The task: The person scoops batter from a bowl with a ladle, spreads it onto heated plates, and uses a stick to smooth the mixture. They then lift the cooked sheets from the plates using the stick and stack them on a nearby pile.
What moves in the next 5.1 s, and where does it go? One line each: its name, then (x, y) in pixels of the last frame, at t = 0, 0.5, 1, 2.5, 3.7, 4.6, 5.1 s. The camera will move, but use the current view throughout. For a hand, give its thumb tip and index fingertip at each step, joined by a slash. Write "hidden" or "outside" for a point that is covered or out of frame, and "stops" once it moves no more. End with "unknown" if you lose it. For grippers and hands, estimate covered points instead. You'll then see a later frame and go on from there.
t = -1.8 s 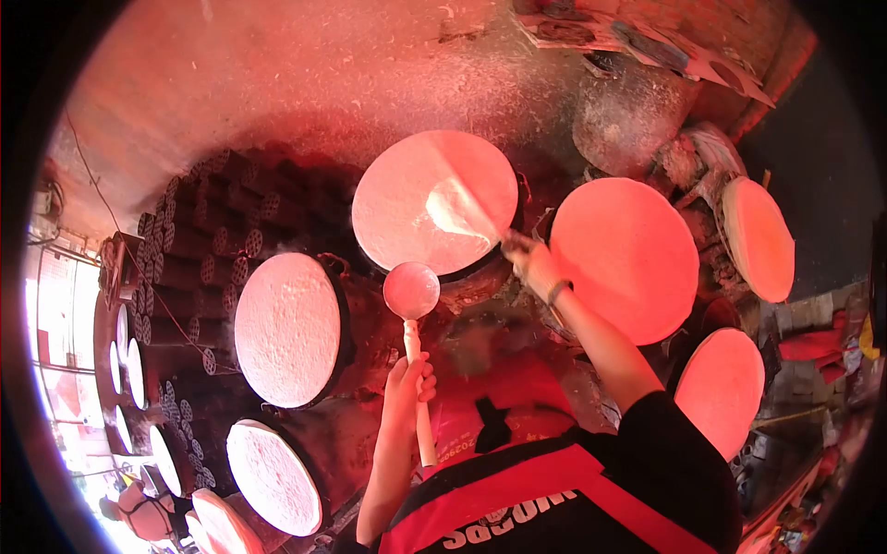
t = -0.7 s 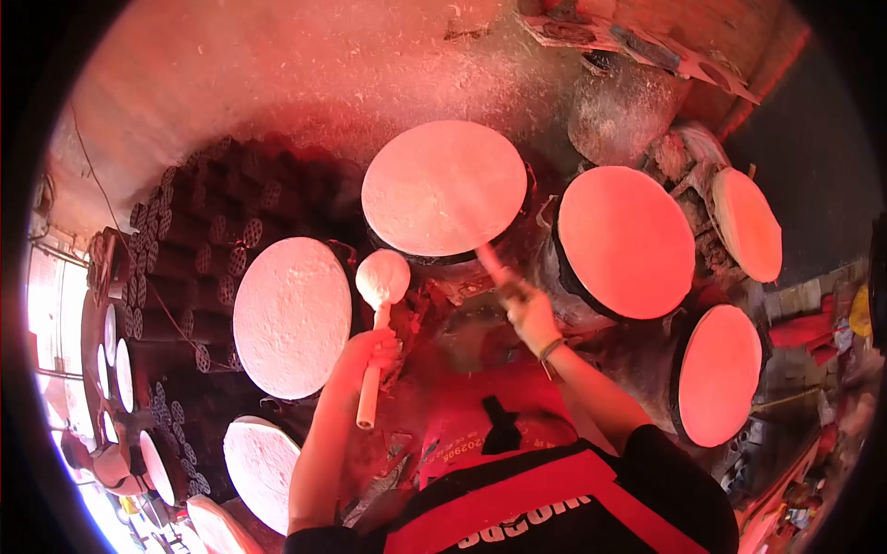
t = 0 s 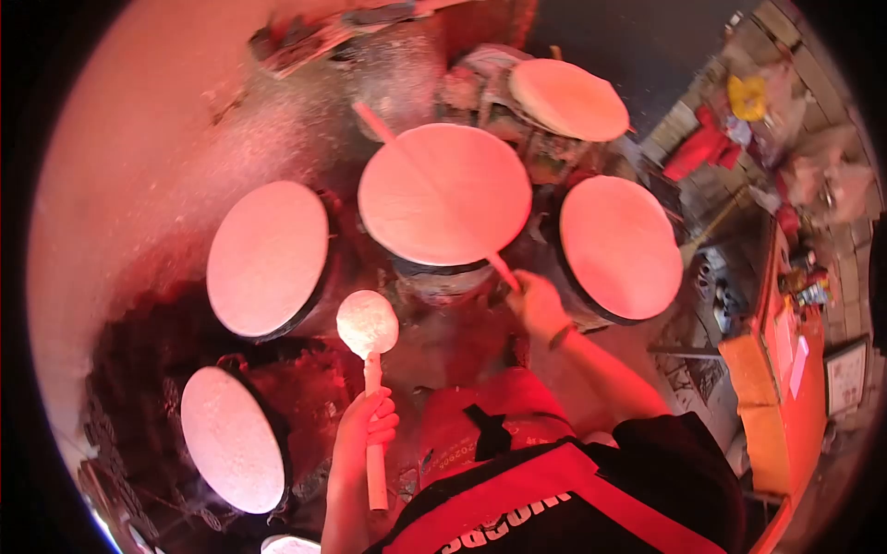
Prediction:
ladle with wooden handle: (371, 367) (513, 291) (562, 237) (687, 226) (626, 305) (564, 380) (599, 378)
long flat wooden stick: (450, 208) (630, 165) (682, 93) (691, 212) (676, 279) (650, 264) (654, 257)
thin round cooked sheet: (621, 247) (609, 252) (642, 192) (573, 99) stops
left hand: (379, 392)/(385, 391) (508, 322)/(522, 313) (560, 255)/(572, 250) (686, 238)/(681, 228) (632, 321)/(633, 323) (581, 381)/(578, 383) (614, 378)/(610, 382)
right hand: (511, 293)/(512, 288) (661, 195)/(658, 190) (698, 129)/(693, 124) (731, 272)/(728, 253) (674, 296)/(669, 288) (660, 278)/(651, 269) (672, 282)/(660, 272)

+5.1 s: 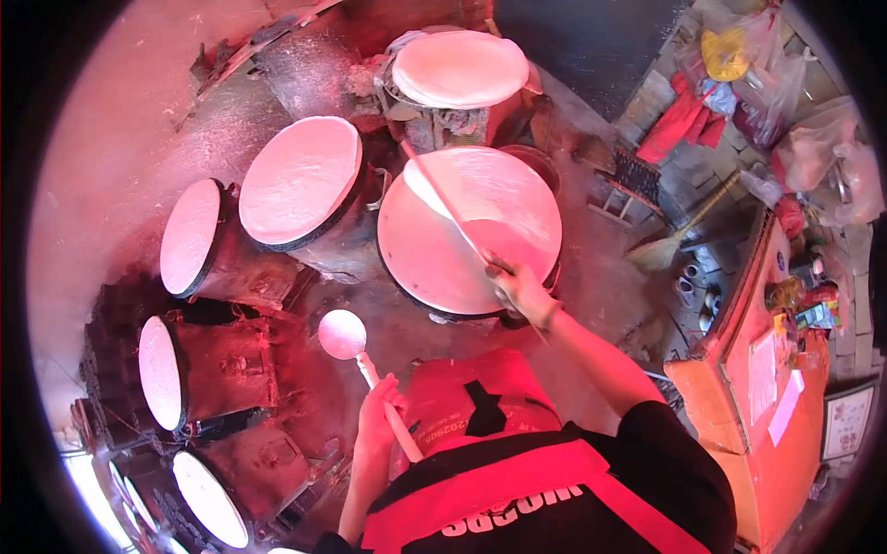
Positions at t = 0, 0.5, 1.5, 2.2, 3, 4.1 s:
ladle with wooden handle: (367, 370) (372, 390) (317, 360) (261, 396) (336, 382) (339, 370)
long flat wooden stick: (467, 235) (477, 241) (477, 359) (420, 318) (435, 320) (528, 291)
left hand: (389, 376)/(389, 380) (391, 397)/(394, 393) (328, 385)/(335, 372) (273, 413)/(280, 403) (348, 410)/(346, 383) (347, 393)/(349, 391)
right hand: (494, 271)/(487, 256) (530, 264)/(517, 254) (473, 398)/(471, 380) (407, 330)/(418, 317) (457, 361)/(455, 345) (499, 326)/(505, 312)

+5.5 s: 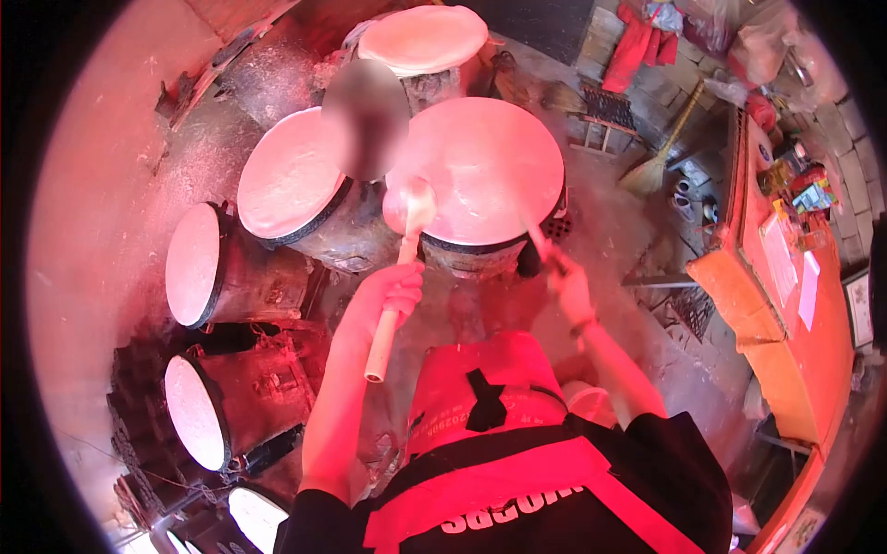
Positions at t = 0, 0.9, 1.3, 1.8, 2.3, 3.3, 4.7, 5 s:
ladle with wooden handle: (407, 252) (271, 364) (232, 333) (247, 304) (298, 365) (572, 526) outside outside
long flat wooden stick: (534, 233) (262, 257) (222, 158) outside (472, 46) outside outside outside
thin round cooked sheet: (291, 173) (285, 174) (273, 162) (410, 9) (424, 40) stops
left hand: (408, 266)/(416, 266) (280, 369)/(283, 368) (237, 335)/(242, 336) (249, 311)/(252, 303) (307, 372)/(309, 355) (586, 516)/(577, 529) outside outside
right hand: (549, 266)/(547, 250) (306, 245)/(295, 227) (265, 142)/(270, 145) (460, 1)/(461, 8) (439, 67)/(448, 62) outside outside outside

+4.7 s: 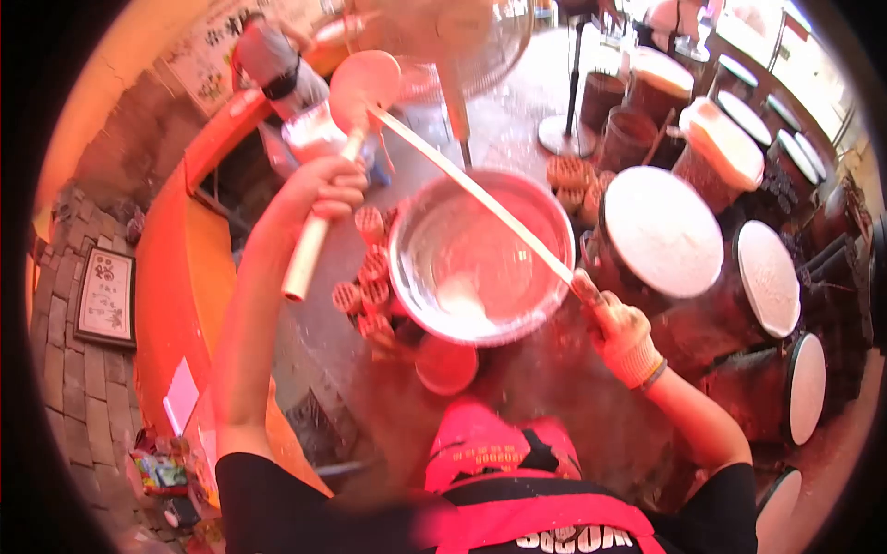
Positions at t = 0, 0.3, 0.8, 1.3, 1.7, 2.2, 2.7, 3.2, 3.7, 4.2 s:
ladle with wooden handle: (352, 148) (390, 187) (573, 238) outside hidden hidden outside (761, 544) (752, 538) (741, 537)
long flat wooden stick: (492, 205) (504, 243) (663, 371) outside hidden outside outside outside stops
left hand: (362, 170)/(355, 173) (397, 189)/(387, 189) (562, 257)/(556, 250) outside unknown
right hand: (592, 320)/(580, 277) (580, 333)/(566, 295) (605, 474)/(632, 456) outside outside outside outside outside outside outside

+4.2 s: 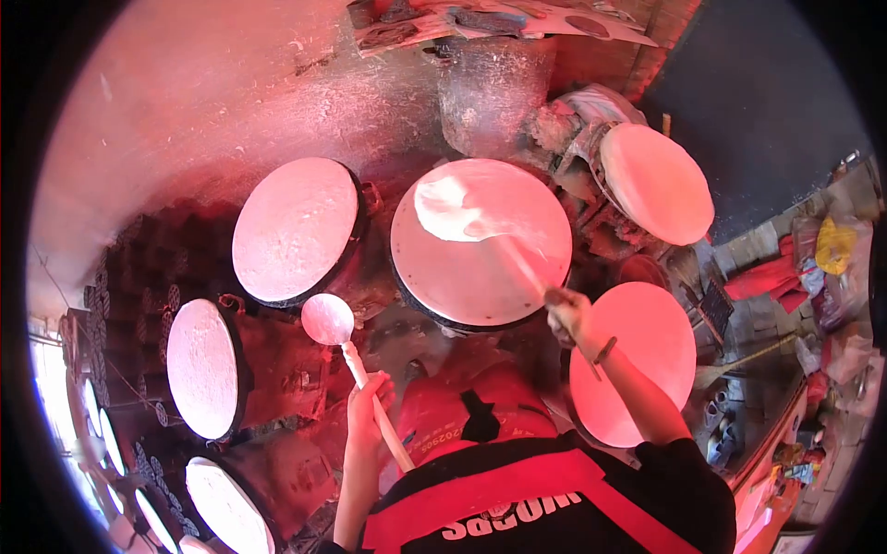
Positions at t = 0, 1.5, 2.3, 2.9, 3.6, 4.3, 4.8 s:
ladle with wooden handle: (355, 364) (371, 356) (271, 427) (310, 429) (370, 414) (414, 396) (424, 393)
long flat wooden stick: (534, 281) (509, 296) (384, 273) (409, 324) (528, 326) (513, 308) (538, 308)
left hand: (378, 375)/(380, 374) (394, 388)/(395, 373) (296, 453)/(297, 438) (333, 458)/(332, 439) (396, 437)/(395, 419) (426, 416)/(425, 416) (434, 406)/(435, 407)
right hand: (548, 293)/(541, 283) (559, 339)/(547, 331) (376, 284)/(380, 275) (415, 334)/(413, 332) (539, 360)/(530, 347) (526, 343)/(521, 330) (540, 330)/(537, 316)

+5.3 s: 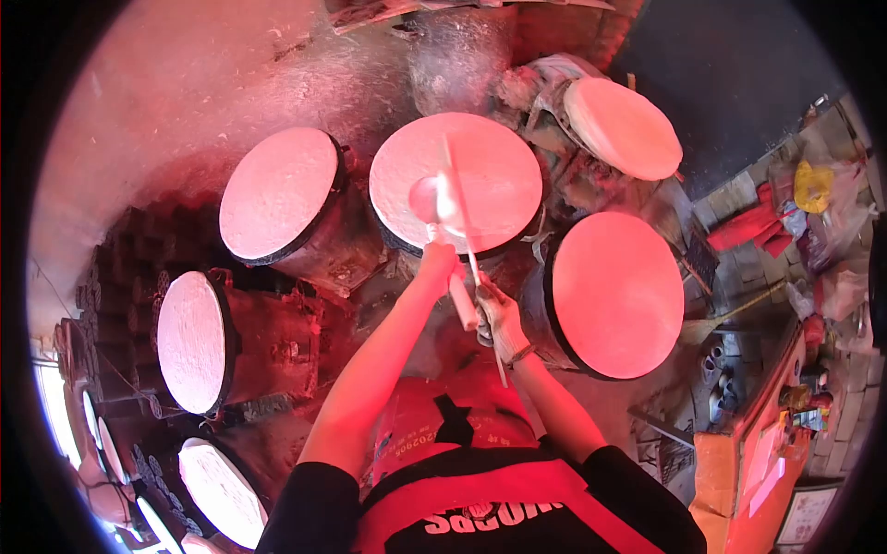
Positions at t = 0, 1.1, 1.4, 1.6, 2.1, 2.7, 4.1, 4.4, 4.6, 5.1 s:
ladle with wooden handle: (439, 241) (286, 488) outside outside outside outside (189, 499) (218, 545) (254, 549) outside
long flat wooden stick: (471, 256) (285, 371) (260, 536) (275, 549) (229, 546) (189, 540) (199, 459) (211, 468) (213, 484) (217, 488)
thin round cooked sheet: (222, 492) (222, 492) (222, 492) (228, 496) (183, 543) outside stops
left hand: (446, 240)/(445, 245) (294, 484)/(296, 485) outside outside outside outside (188, 495)/(192, 499) (221, 542)/(223, 538) (255, 541)/(261, 543) (307, 549)/(311, 550)
right hand: (483, 287)/(482, 278) (333, 392)/(338, 380) (258, 496)/(251, 492) (262, 524)/(250, 519) outside (205, 546)/(208, 544) (207, 461)/(203, 455) (222, 472)/(218, 462) (219, 488)/(214, 479) (223, 488)/(223, 483)

